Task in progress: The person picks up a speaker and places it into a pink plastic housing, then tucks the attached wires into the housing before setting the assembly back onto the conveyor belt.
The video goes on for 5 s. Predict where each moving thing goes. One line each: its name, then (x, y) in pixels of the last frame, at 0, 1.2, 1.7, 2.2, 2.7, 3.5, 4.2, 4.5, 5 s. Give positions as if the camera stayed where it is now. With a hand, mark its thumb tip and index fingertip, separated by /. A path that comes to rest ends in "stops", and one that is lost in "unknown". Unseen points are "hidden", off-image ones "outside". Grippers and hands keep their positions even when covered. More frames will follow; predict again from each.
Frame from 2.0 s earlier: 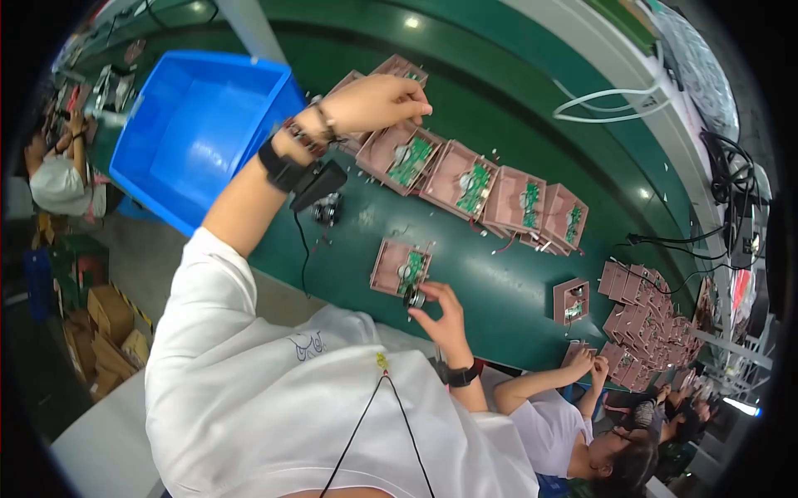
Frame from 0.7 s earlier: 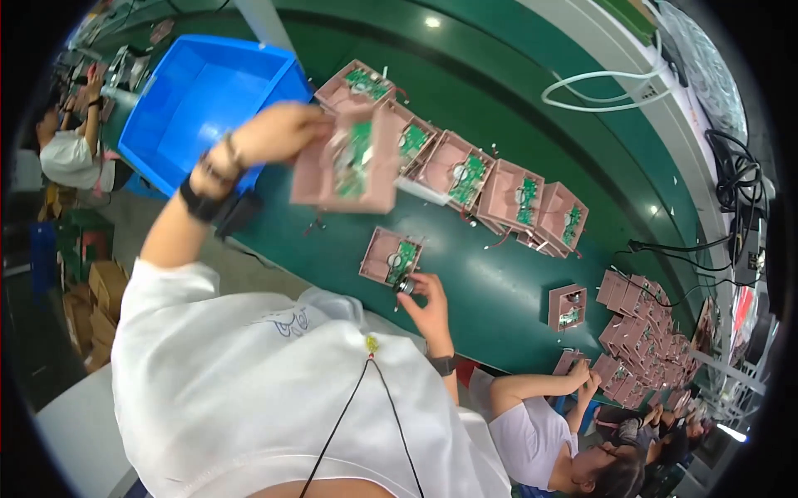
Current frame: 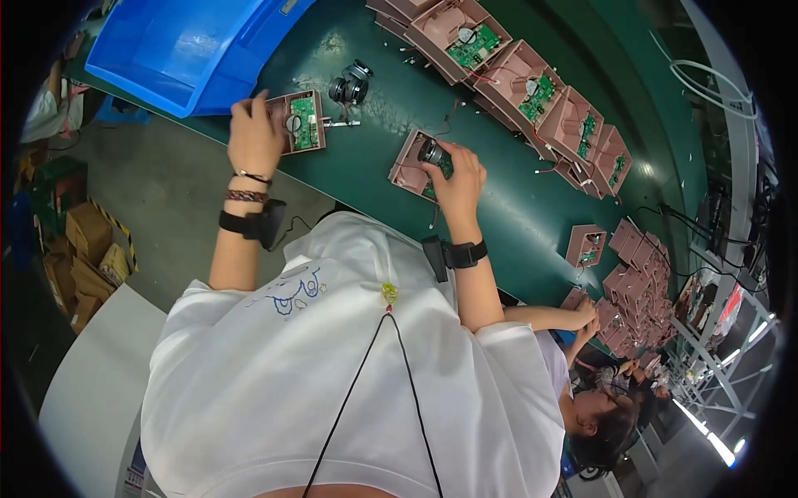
round black speaker with wires: (433, 153) (417, 148) (411, 147) (418, 145) (420, 146) (424, 147) (419, 151) stops
left hand: (281, 109)/(275, 100) (410, 154)/(403, 136) (411, 155)/(403, 134) (408, 149)/(400, 128) (444, 153)/(445, 144) (427, 155)/(430, 138) (409, 165)/(406, 135) stops
right hand: (425, 165)/(442, 144) (415, 163)/(426, 143) (413, 163)/(423, 143) (431, 133)/(440, 118) (450, 157)/(452, 154) (450, 158)/(455, 155) (445, 158)/(448, 155) stops

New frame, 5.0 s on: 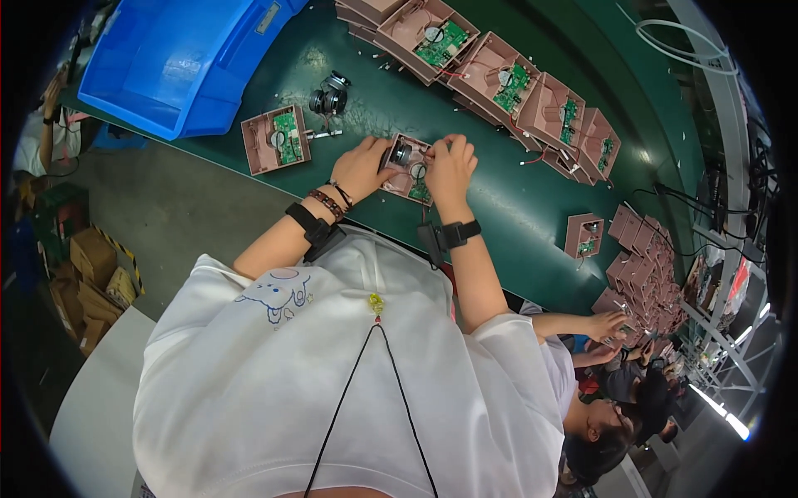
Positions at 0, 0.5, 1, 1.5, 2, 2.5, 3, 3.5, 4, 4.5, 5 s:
pink housing with circuit board: (410, 169) (413, 175) (413, 174) (424, 175) (555, 226) stops
pink housing with circuit board: (276, 139) (276, 139) (276, 139) (280, 136) (261, 153) (440, 167) (442, 167) (444, 167) stops
pink housing with circuit board: hidden hidden hidden hidden hidden hidden outside outside outside outside (408, 163)
round black speaker with wires: (401, 153) (407, 156) (411, 158) (416, 160) (558, 217) stops
left hand: (388, 169)/(391, 142) (410, 155)/(414, 147) (412, 151)/(413, 148) (276, 141)/(261, 125) (238, 151)/(231, 145) (405, 155)/(404, 143) (345, 95)/(324, 76) outside outside outside (375, 194)/(388, 191)
right hand: (429, 159)/(433, 152) (423, 164)/(427, 158) (427, 159)/(433, 154) (446, 186)/(456, 180) (516, 211)/(533, 202) (444, 184)/(462, 165) (445, 197)/(457, 192) (458, 217)/(470, 208) (448, 229)/(459, 230) (449, 199)/(465, 194) (446, 170)/(466, 147)

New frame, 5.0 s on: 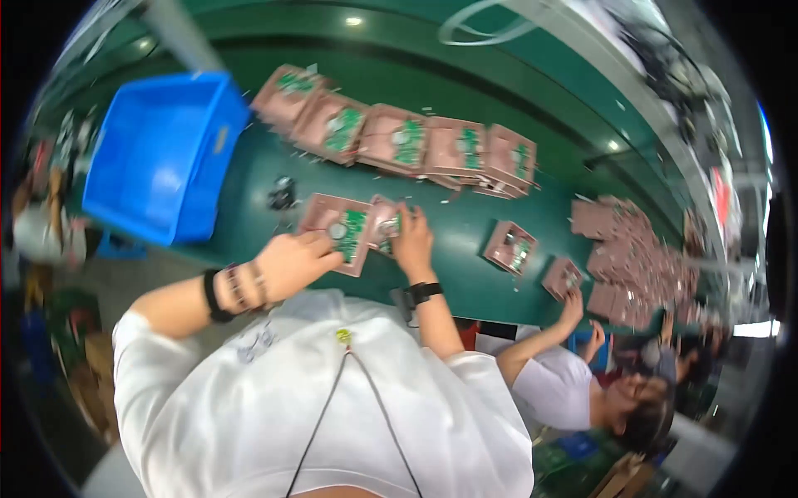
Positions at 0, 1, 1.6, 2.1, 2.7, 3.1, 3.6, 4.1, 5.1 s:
pink housing with circuit board: (389, 225) (378, 251) (373, 252) (364, 250) (364, 250) (364, 250) (360, 251) (364, 253) (366, 257)
pink housing with circuit board: (335, 233) (336, 199) stops
round black speaker with wires: (284, 187) (287, 181) (266, 161) (343, 233) (355, 272) (371, 262) (366, 243) stops
left hand: (320, 263)/(329, 259) (293, 186)/(275, 169) (276, 162)/(268, 153) (328, 220)/(350, 227) (349, 264)/(367, 260) (357, 262)/(358, 247) (353, 261)/(349, 239) (354, 265)/(352, 244) (358, 247)/(352, 237)
right hand: (394, 233)/(403, 207) (404, 234)/(402, 228) (397, 237)/(398, 230) (362, 249)/(365, 223) (374, 257)/(380, 245) (367, 274)/(377, 249) (365, 255)/(373, 238) stops

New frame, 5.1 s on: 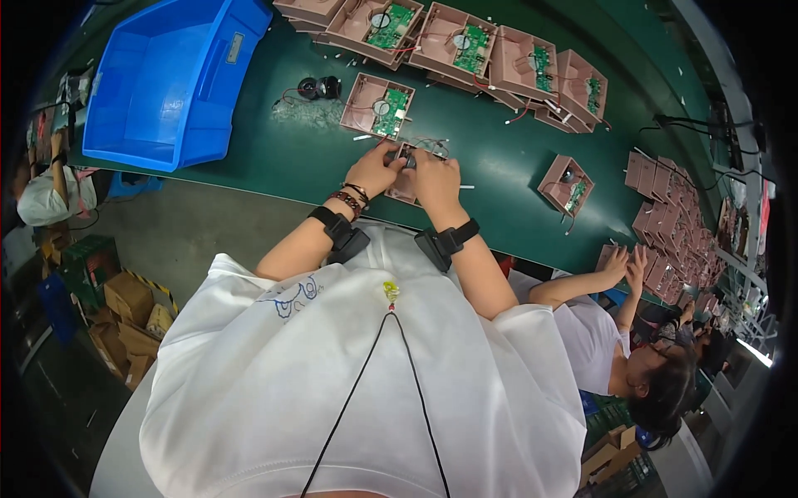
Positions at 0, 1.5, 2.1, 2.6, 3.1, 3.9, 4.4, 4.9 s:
left hand: (399, 163)/(392, 151) (425, 157)/(426, 151) (398, 166)/(396, 152) (396, 182)/(392, 157) (394, 183)/(393, 161) (404, 181)/(400, 160) (422, 168)/(418, 163) (403, 206)/(400, 206)
right hand: (408, 173)/(416, 158) (437, 160)/(439, 155) (438, 165)/(442, 162) (435, 167)/(439, 162) (434, 169)/(439, 166) (437, 167)/(441, 163) (429, 158)/(437, 156) (437, 161)/(443, 158)

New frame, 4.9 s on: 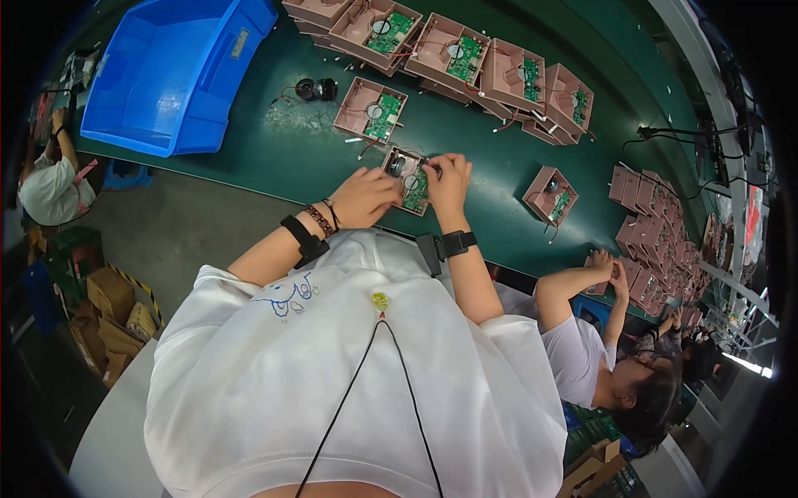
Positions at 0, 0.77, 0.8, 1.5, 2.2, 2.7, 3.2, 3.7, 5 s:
pink housing with circuit board: (407, 182) (410, 186) (410, 186) (403, 183) (498, 183) (518, 187) stops
round black speaker with wires: (395, 166) (397, 166) (397, 166) (398, 167) hidden hidden (513, 174) stops
round black speaker with wires: (325, 90) (325, 90) (325, 90) (325, 90) (325, 90) (325, 92) (325, 91) (369, 169) (422, 167)
left hand: (388, 210)/(386, 210) (405, 167)/(408, 163) (406, 167)/(408, 163) (378, 185)/(377, 157) (454, 192)/(461, 177) (317, 98)/(322, 79) (334, 102)/(333, 92) (374, 177)/(366, 163) (362, 116)/(349, 102)
right hand: (424, 168)/(430, 166) (422, 170)/(426, 165) (422, 170)/(425, 165) (418, 174)/(424, 167) (472, 191)/(491, 173) (483, 175)/(494, 159) (402, 170)/(409, 150) (368, 193)/(371, 157) (406, 174)/(421, 150)

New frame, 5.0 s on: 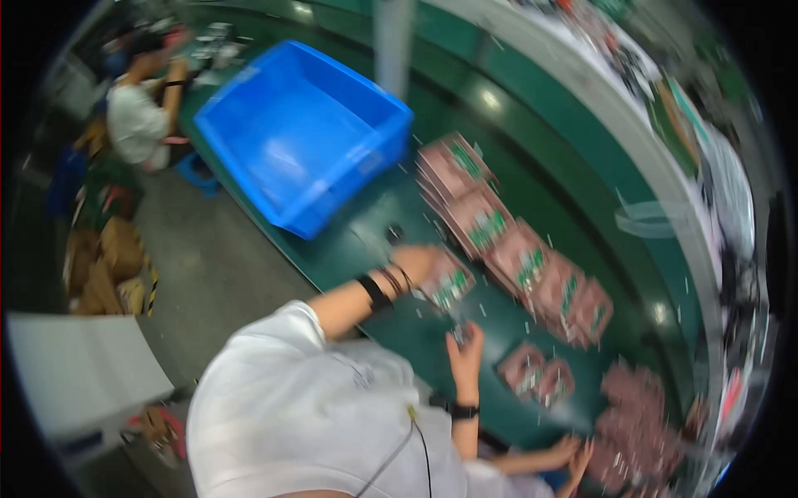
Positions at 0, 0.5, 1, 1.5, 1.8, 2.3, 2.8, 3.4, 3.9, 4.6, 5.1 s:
pink housing with circuit board: (445, 279) (442, 345) stops
round black speaker with wires: (461, 335) (462, 322) (471, 334) (454, 342) (447, 340) (443, 338) stops
left hand: (433, 274)/(428, 258) (444, 329)/(446, 314) (438, 360)/(445, 334) (428, 347)/(425, 325) (428, 349)/(429, 325) (428, 351)/(427, 327) (432, 345)/(427, 325) (439, 333)/(439, 317) (456, 328)/(460, 310) (462, 324)/(459, 320) (465, 327)/(463, 326)
right hand: (447, 336)/(466, 322) (454, 324)/(467, 312) (460, 335)/(476, 324) (445, 349)/(462, 335) (441, 350)/(456, 336) (437, 347)/(452, 331) (437, 347)/(452, 332) (438, 345)/(449, 331) (454, 346)/(465, 336) (467, 329)/(470, 326) (471, 330)/(474, 331)

